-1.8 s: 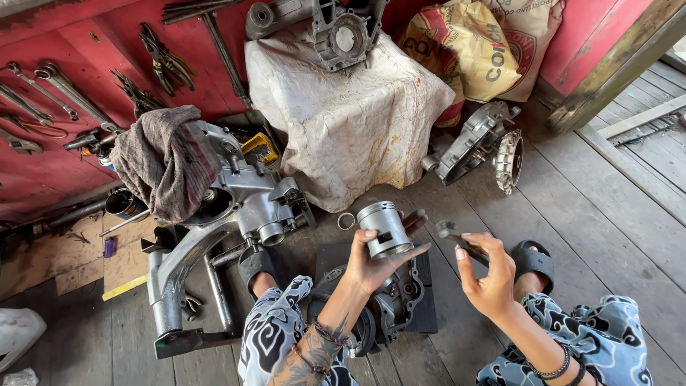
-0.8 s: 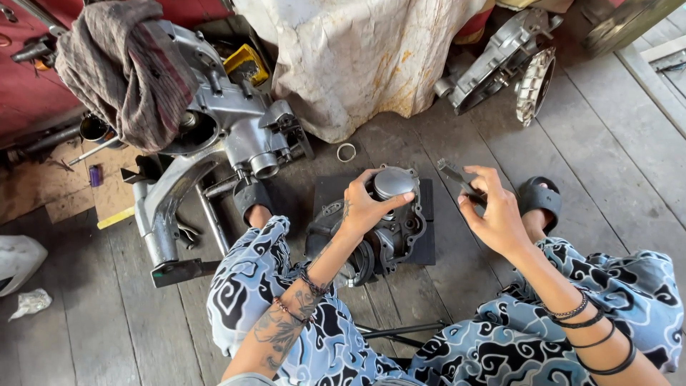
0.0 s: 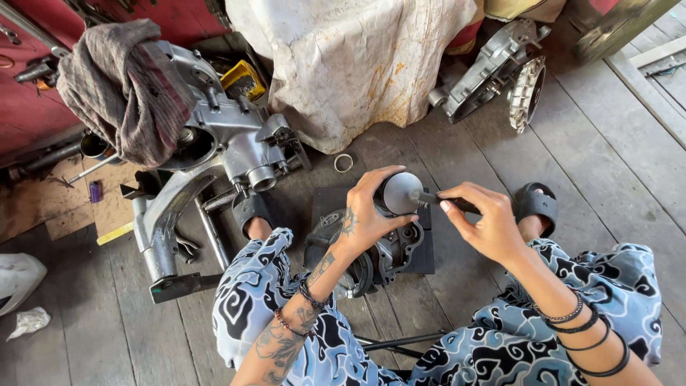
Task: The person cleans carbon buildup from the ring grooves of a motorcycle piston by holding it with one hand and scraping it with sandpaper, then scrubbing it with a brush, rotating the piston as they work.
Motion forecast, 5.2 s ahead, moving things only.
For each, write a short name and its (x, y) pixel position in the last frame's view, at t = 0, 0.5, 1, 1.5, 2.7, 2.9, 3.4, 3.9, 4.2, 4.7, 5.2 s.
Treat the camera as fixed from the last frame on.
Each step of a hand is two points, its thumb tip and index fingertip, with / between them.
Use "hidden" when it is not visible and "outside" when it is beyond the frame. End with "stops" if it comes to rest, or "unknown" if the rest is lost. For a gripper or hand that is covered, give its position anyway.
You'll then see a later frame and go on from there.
silver metal piston: (401, 194) (418, 195) (419, 199) (415, 196) (401, 183) (404, 184) (395, 186) (403, 178) (402, 189) stops
black-handled wire brush: (456, 203) (477, 194) (463, 215) (474, 196) (461, 172) (462, 173) (464, 165) (460, 173) (461, 188) (460, 189) (467, 180)
left hand: (418, 216)/(404, 168) (429, 213)/(428, 166) (425, 219)/(428, 173) (425, 217)/(424, 168) (383, 144)/(418, 136) (408, 161)/(412, 136) (392, 164)/(403, 139) (423, 174)/(406, 136) (385, 151)/(408, 136) (391, 162)/(415, 144) (388, 161)/(415, 146)
right hand: (444, 200)/(436, 196) (464, 191)/(462, 189) (441, 212)/(442, 211) (460, 192)/(459, 192) (446, 188)/(444, 176) (447, 187)/(448, 177) (442, 172)/(450, 164) (456, 168)/(450, 172) (440, 183)/(449, 185) (435, 193)/(448, 189) (439, 189)/(456, 182)

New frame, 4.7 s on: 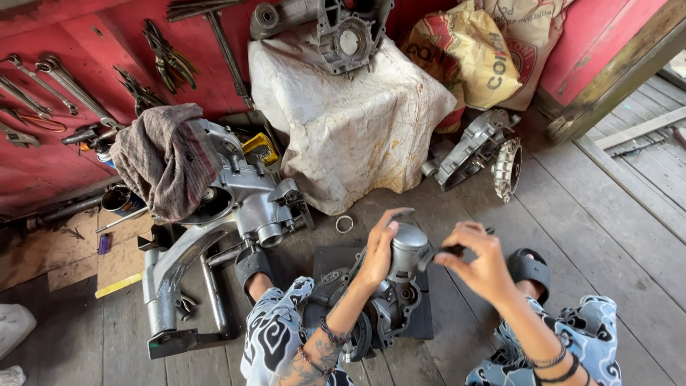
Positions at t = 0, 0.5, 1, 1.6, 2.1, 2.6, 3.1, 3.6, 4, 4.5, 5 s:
black-handled wire brush: (452, 250) (458, 242) (454, 249) (457, 245) (443, 262) (461, 245) (449, 257) (448, 258) (454, 251) (457, 250) (446, 265)
left hand: (392, 225)/(412, 210) (390, 224)/(412, 212) (389, 224)/(410, 208) (384, 221)/(407, 204) (381, 221)/(403, 207) (381, 219)/(404, 208) (379, 219)/(408, 213) (382, 220)/(409, 219) (385, 221)/(408, 222) (392, 226)/(413, 227) (379, 219)/(406, 219)
right hand: (431, 253)/(442, 250) (434, 249)/(449, 244) (428, 258)/(443, 251) (433, 251)/(447, 247) (416, 273)/(433, 264) (437, 254)/(453, 250) (421, 265)/(436, 260) (421, 266)/(438, 261) (431, 260)/(444, 257) (432, 263)/(448, 255) (420, 267)/(432, 271)

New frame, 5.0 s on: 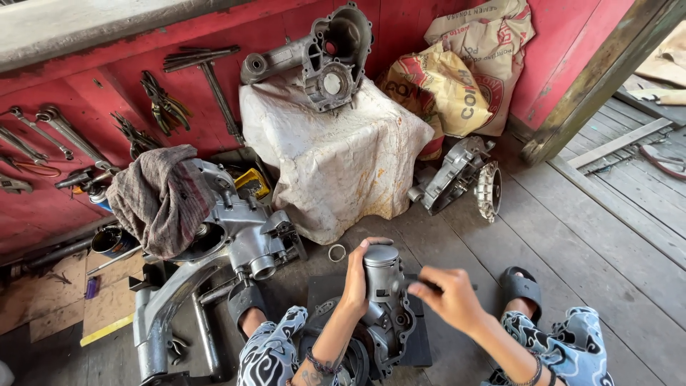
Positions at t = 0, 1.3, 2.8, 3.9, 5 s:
black-handled wire brush: (431, 285) (434, 278) (427, 292) (434, 279) (434, 272)
right hand: (407, 288)/(419, 292) (414, 274)/(424, 281) (404, 296)/(419, 295) (414, 277)/(425, 281) (418, 273)/(431, 272)

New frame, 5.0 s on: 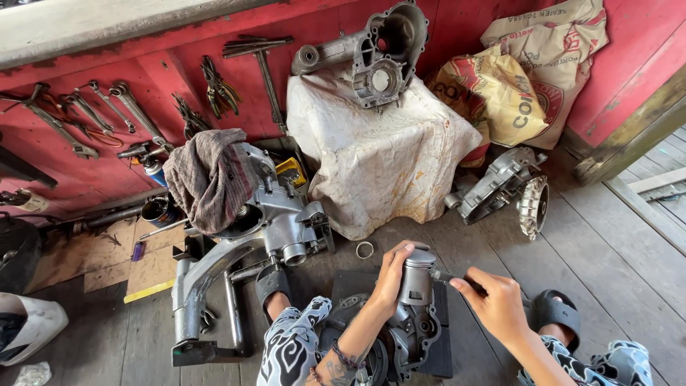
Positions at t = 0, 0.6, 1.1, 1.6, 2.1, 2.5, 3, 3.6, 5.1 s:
silver metal piston: (417, 278) (415, 274) (413, 274) (410, 271) (410, 273) (420, 259) (424, 255) (433, 261) (439, 266)
black-handled wire brush: (473, 284) (462, 295) (469, 283) (454, 295) (465, 294) (482, 257) (493, 271) (534, 251) (510, 254)
left hand: (411, 248)/(428, 253) (407, 246)/(424, 248) (403, 244)/(425, 249) (400, 242)/(421, 248) (402, 242)/(425, 254) (421, 258)/(420, 242) (441, 272)/(422, 231) (445, 277)/(436, 236) (447, 287)/(443, 240)
right hand: (455, 283)/(469, 284) (438, 294)/(451, 297) (447, 280)/(459, 283) (434, 296)/(445, 295) (443, 294)/(452, 294) (472, 262)/(474, 258) (504, 273)/(492, 251) (548, 251)/(526, 242) (524, 244)/(512, 251)

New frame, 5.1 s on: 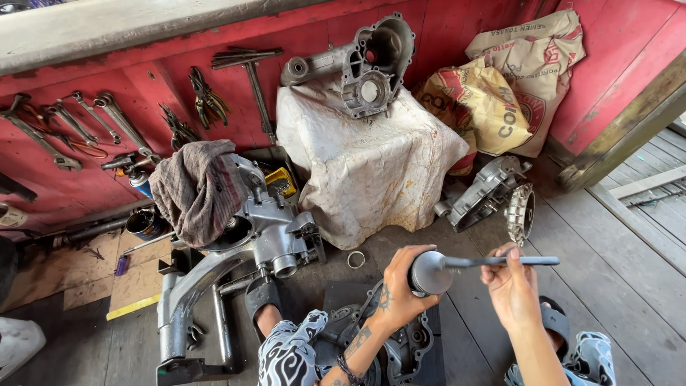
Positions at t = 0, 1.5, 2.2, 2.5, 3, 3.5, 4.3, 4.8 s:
black-handled wire brush: (499, 261) (505, 264) (508, 267) (492, 277) (521, 261) (509, 272) (508, 273) (481, 286)
right hand: (512, 251)/(502, 258) (527, 253)/(510, 260) (531, 256)/(518, 262) (496, 267)/(478, 273) (538, 249)/(524, 255) (510, 260)/(498, 269) (508, 262)/(500, 271) (488, 270)/(476, 280)

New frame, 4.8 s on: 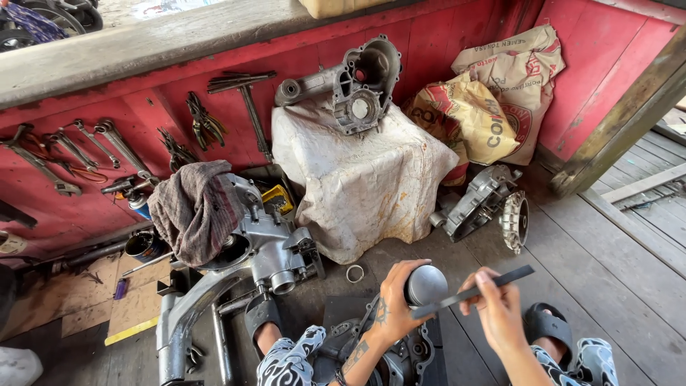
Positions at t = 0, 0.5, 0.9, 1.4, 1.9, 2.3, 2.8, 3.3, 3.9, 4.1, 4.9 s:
silver metal piston: (426, 286) (422, 283) (423, 285) (422, 286) (424, 286) (419, 280) (412, 279) (408, 280) (415, 285) (418, 288) (423, 290)
black-handled wire brush: (473, 292) (487, 281) (494, 282) (517, 270) (539, 276) (522, 291) (468, 294) (485, 295) (472, 301) (478, 293) (485, 293)
left hand: (434, 310)/(428, 262) (429, 307)/(425, 260) (429, 308)/(425, 260) (429, 304)/(424, 260) (431, 305)/(427, 260) (431, 297)/(419, 256) (421, 298)/(412, 255) (415, 299)/(405, 256) (417, 304)/(415, 263) (421, 309)/(420, 265) (428, 312)/(427, 266)
right hand: (477, 276)/(467, 286) (500, 265)/(488, 275) (497, 269)/(483, 280) (536, 256)/(515, 264) (555, 267)/(535, 269) (535, 307)/(522, 282) (481, 317)/(472, 309) (485, 305)/(483, 293) (473, 285)/(477, 288) (470, 278)/(469, 289) (484, 275)/(482, 291)

